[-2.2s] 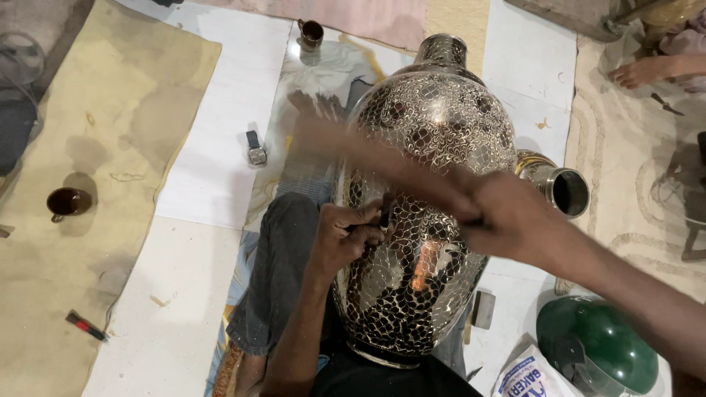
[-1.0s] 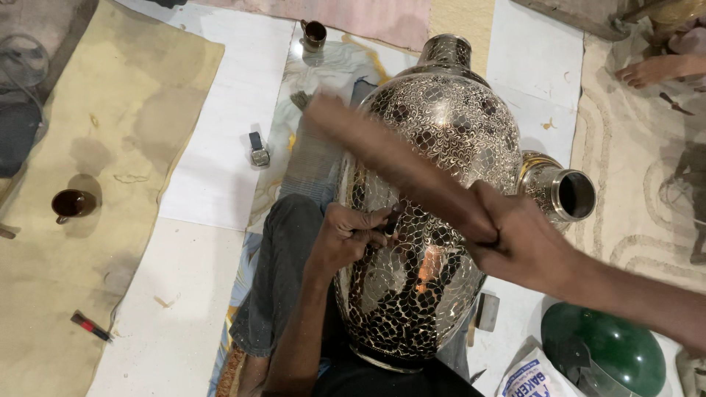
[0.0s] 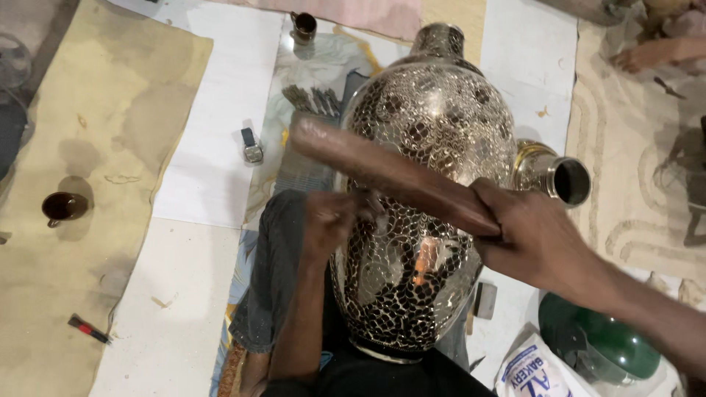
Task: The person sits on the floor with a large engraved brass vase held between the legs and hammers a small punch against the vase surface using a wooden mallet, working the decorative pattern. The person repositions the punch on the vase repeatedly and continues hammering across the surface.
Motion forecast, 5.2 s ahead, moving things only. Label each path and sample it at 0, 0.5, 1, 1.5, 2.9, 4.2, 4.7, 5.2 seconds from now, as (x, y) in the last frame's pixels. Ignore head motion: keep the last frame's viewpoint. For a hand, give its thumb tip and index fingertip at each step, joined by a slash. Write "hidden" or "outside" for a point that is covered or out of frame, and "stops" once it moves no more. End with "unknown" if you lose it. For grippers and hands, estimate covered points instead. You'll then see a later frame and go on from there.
large engraved brass vase: (420, 198) (420, 198) (411, 191) (394, 190) (400, 200) (429, 191) (397, 190) (390, 181)
wooden mallet stick: (399, 176) (503, 301) (481, 287) (451, 294) (460, 310) (482, 304) (487, 278) (487, 277)
small metal punch: (367, 207) (252, 222) (260, 178) hidden (351, 67) (331, 100) (256, 249) (365, 362)
left hand: (355, 201)/(373, 199) (265, 230)/(244, 209) (264, 170)/(275, 165) (347, 66)/(362, 74) (366, 52)/(374, 70) (354, 76)/(376, 91) (270, 232)/(264, 240) (384, 359)/(364, 356)
right hand: (485, 246)/(478, 226) (467, 308)/(465, 315) (438, 299)/(436, 302) (399, 329)/(407, 331) (426, 322)/(421, 307) (460, 313)/(451, 305) (461, 291)/(472, 286) (440, 289)/(456, 254)

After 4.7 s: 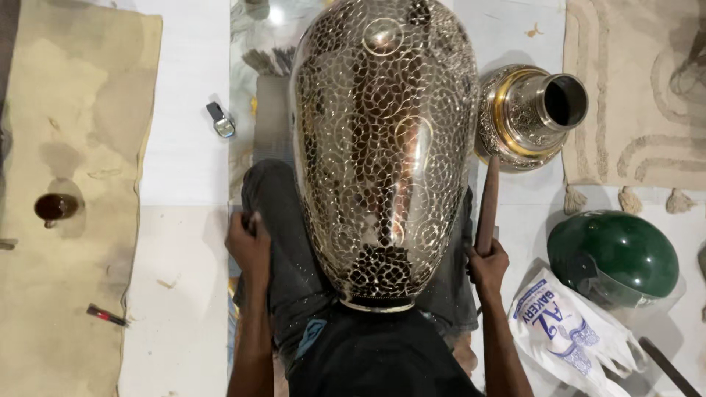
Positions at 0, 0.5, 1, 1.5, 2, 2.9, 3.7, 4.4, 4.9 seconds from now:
large engraved brass vase: (384, 143) (370, 133) (355, 120) (359, 107) (361, 102) (361, 126) (352, 138) stops
small metal punch: (248, 223) (364, 312) (383, 283) (379, 267) (372, 256) (375, 304) (202, 281) (203, 293) (203, 301)
blue checked cloth: hidden hidden hidden hidden (397, 263) (510, 254) (517, 255) stops
left hand: (259, 204)/(254, 213) (382, 307)/(362, 307) (388, 278)/(380, 272) (399, 271)/(372, 249) (397, 264)/(363, 242) (389, 294)/(375, 285) (210, 251)/(219, 261) (225, 305)/(227, 310) (202, 265)/(199, 266)
right hand: (462, 235)/(474, 229) (438, 236)/(449, 197) (362, 237)/(364, 213) (370, 235)/(371, 219) (381, 280)/(374, 259) (524, 278)/(558, 268) (470, 246)/(519, 235) (418, 197)/(432, 162) (420, 197)/(438, 166)

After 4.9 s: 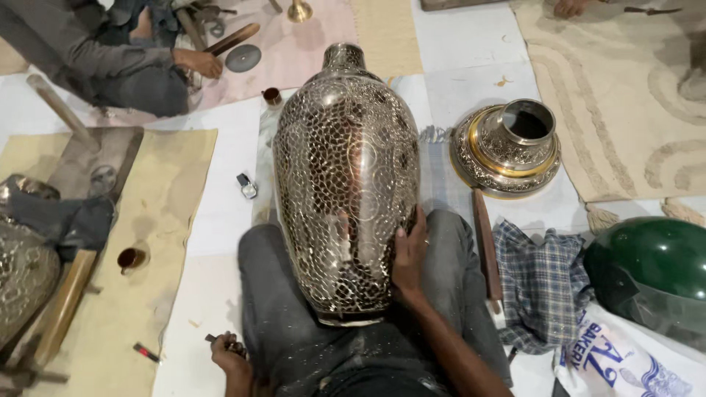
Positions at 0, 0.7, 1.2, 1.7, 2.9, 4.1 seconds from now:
large engraved brass vase: (347, 187) (355, 194) (353, 196) (354, 210) (342, 199) (342, 199)
wooden mallet stick: (487, 245) (487, 245) (487, 245) (487, 245) (490, 248) (472, 286)
small metal punch: (224, 343) hidden hidden hidden (247, 302) (367, 279)
left hand: (224, 305)/(225, 312) (292, 98)/(320, 109) (293, 105)/(316, 117) (285, 123)/(308, 125) (266, 296)/(264, 287) (384, 290)/(375, 262)
right hand: (400, 220)/(420, 195) (442, 200)/(420, 204) (444, 211)/(419, 209) (446, 225)/(422, 218) (482, 267)/(506, 256) (438, 323)/(450, 302)

